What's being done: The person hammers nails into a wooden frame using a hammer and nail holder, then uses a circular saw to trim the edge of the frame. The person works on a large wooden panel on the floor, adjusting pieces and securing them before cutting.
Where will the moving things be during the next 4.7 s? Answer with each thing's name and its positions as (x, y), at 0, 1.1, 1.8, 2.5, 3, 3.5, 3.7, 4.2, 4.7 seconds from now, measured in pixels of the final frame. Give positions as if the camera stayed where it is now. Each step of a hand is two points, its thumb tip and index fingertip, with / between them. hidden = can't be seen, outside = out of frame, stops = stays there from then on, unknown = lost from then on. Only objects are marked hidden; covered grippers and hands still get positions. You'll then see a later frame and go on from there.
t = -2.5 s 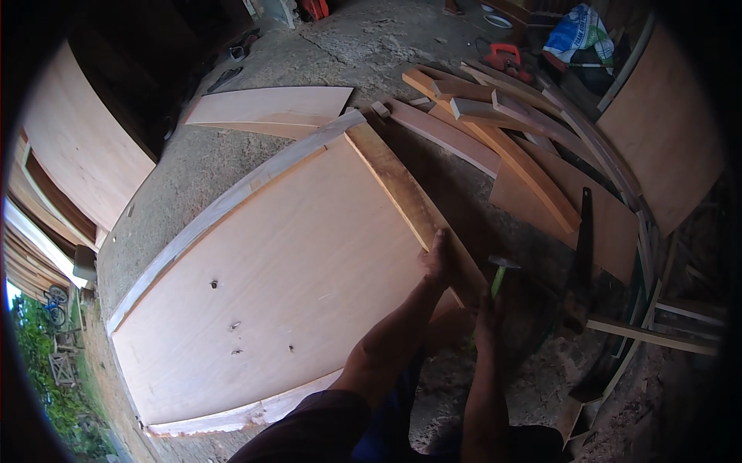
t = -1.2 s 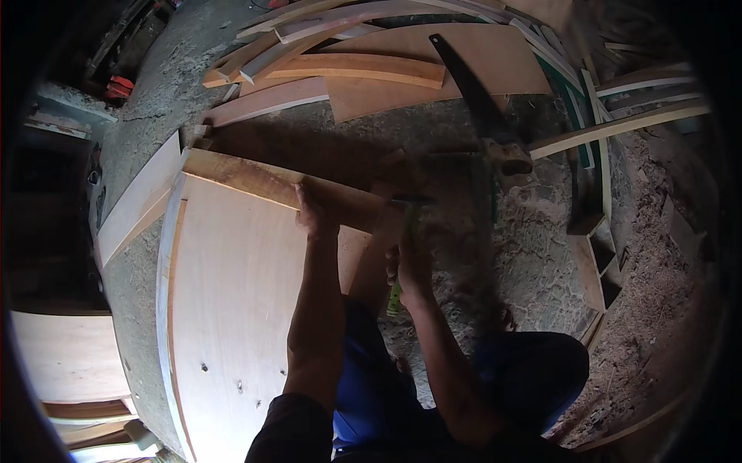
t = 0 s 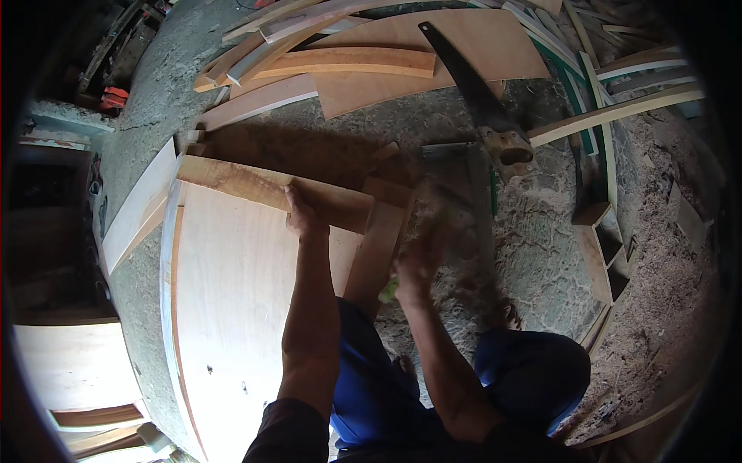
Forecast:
green-handled hammer: (408, 249) (373, 212) (362, 160) (316, 164) (265, 144) (385, 159) (383, 158) (380, 158) (252, 145)
left hand: (284, 186)/(299, 195) (293, 190)/(301, 205) (376, 236)/(342, 229) (375, 219)/(329, 243) (383, 211)/(338, 234) (382, 220)/(333, 238) (424, 268)/(388, 246) (402, 257)/(353, 239) (327, 187)/(286, 201)
right hand: (401, 232)/(415, 217) (381, 241)/(382, 205) (358, 175)/(374, 161) (340, 183)/(349, 175) (289, 162)/(290, 147) (388, 181)/(406, 167) (391, 179)/(407, 166) (392, 179)/(403, 171) (282, 152)/(272, 138)

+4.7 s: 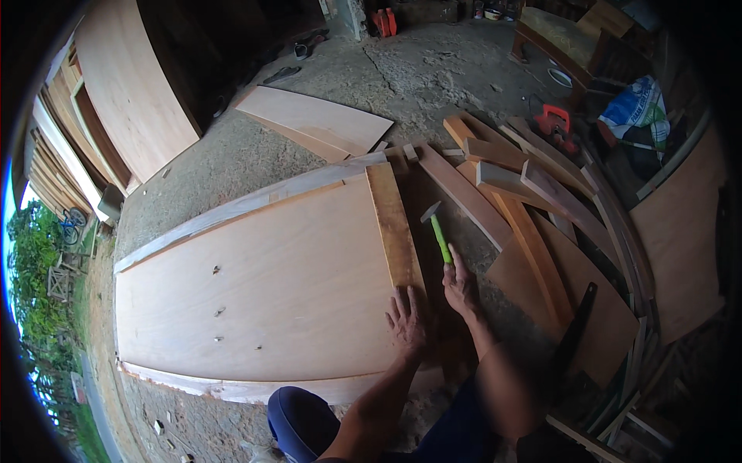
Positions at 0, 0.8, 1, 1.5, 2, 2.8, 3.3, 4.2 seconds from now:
green-handled hammer: (439, 235) (391, 159) (403, 135) (384, 167) (389, 119) (396, 161) (383, 154) (374, 146)
left hand: (437, 314)/(409, 289) (436, 316)/(411, 291) (432, 316)/(407, 292) (437, 318)/(410, 294) (428, 351)/(406, 329) (438, 351)/(418, 327) (429, 353)/(412, 329) (426, 352)/(407, 329)
right hand: (447, 267)/(452, 249) (402, 187)/(401, 169) (397, 178)/(397, 155) (400, 185)/(393, 166) (401, 156)/(401, 130) (405, 180)/(400, 162) (397, 169)/(395, 154) (387, 186)/(385, 167)

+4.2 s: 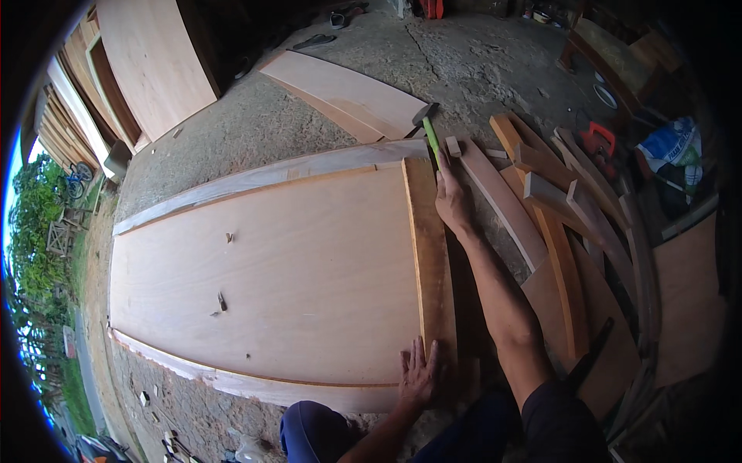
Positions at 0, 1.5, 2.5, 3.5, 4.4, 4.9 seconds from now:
green-handled hammer: (431, 135) (438, 201) (453, 406) (446, 401) (471, 387) (449, 370)
left hand: (447, 368)/(432, 341) (443, 368)/(432, 343) (433, 363)/(420, 336) (433, 360)/(417, 333) (438, 373)/(424, 339) (417, 355)/(406, 330)
right hand: (439, 183)/(440, 160) (449, 243)/(454, 223) (450, 427)/(458, 427) (445, 424)/(452, 425) (469, 411)/(474, 395) (437, 409)/(456, 391)

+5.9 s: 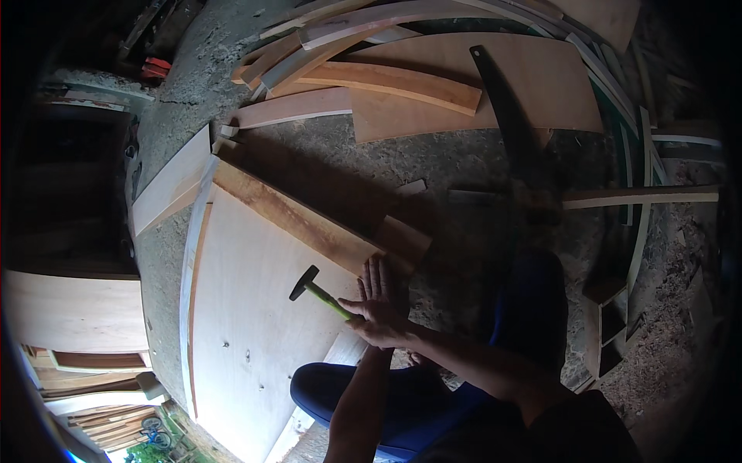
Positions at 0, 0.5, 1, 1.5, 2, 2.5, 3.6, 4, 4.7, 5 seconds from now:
green-handled hammer: (323, 296) (418, 258) (383, 292) (403, 297) (312, 206) (241, 238) (233, 211) (230, 215) (414, 188) (410, 192)
left hand: (399, 285)/(378, 260) (353, 229)/(347, 219) (345, 230)/(342, 228) (350, 228)/(347, 226) (357, 229)/(346, 206) (360, 231)/(349, 208) (359, 236)/(352, 219) (359, 235)/(355, 220) (350, 232)/(349, 226) (340, 223)/(338, 221)
right hand: (354, 316)/(348, 294) (432, 292)/(436, 279) (405, 322)/(416, 318) (426, 321)/(432, 315) (338, 233)/(327, 212) (260, 261)/(253, 240) (247, 230)/(246, 215) (240, 234)/(243, 221) (401, 224)/(410, 206) (405, 223)/(411, 212)

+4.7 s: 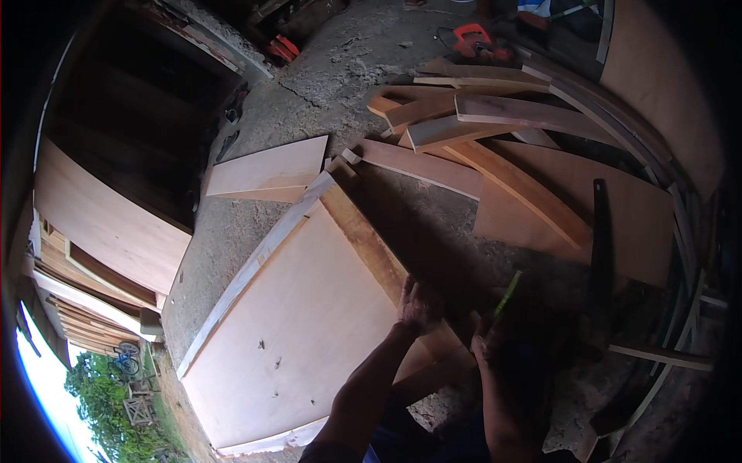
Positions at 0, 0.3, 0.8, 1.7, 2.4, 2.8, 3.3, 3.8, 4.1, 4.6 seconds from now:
green-handled hammer: (507, 295) (506, 298) (500, 297) (448, 368) (441, 376) (482, 345) (483, 338) (488, 322) (505, 317) (514, 307)
left hand: (437, 310)/(437, 303) (431, 298)/(430, 296) (433, 296)/(430, 278) (424, 305)/(426, 297) (425, 304)/(427, 298) (430, 304)/(430, 299) (452, 337)/(439, 303) (450, 341)/(433, 309) (454, 343)/(437, 308) (456, 343)/(437, 303)
right hand: (483, 322)/(497, 310) (486, 321)/(495, 313) (483, 318)/(493, 311) (444, 399)/(452, 406) (439, 406)/(442, 403) (466, 381)/(462, 386) (491, 357)/(501, 342) (517, 311)/(514, 290) (532, 311)/(530, 292) (528, 313)/(528, 299)

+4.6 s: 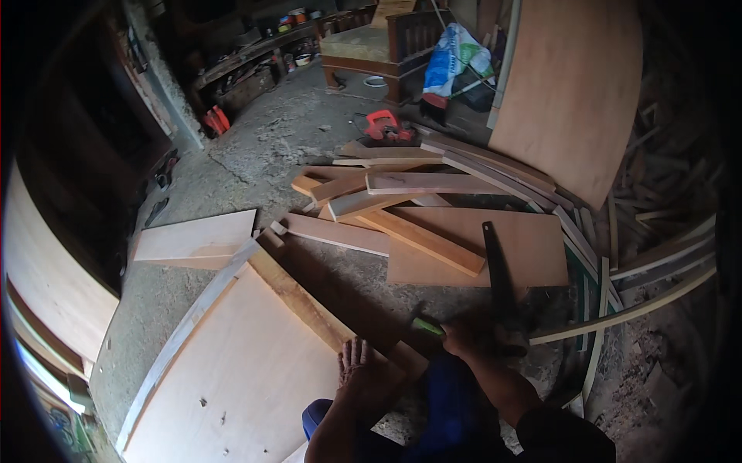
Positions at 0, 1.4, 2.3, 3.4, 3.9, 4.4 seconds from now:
green-handled hammer: (428, 325) (459, 325) (459, 325) hidden hidden hidden
long dark power cable: (442, 23) (442, 23) (442, 23) (442, 23) outside outside
left hand: (388, 370)/(363, 341) (431, 397)/(412, 377) outside outside unknown
right hand: (446, 338)/(442, 327) (492, 409)/(490, 401) (606, 420)/(602, 423) (616, 266)/(609, 275) (589, 231)/(583, 229) (482, 78)/(484, 87)

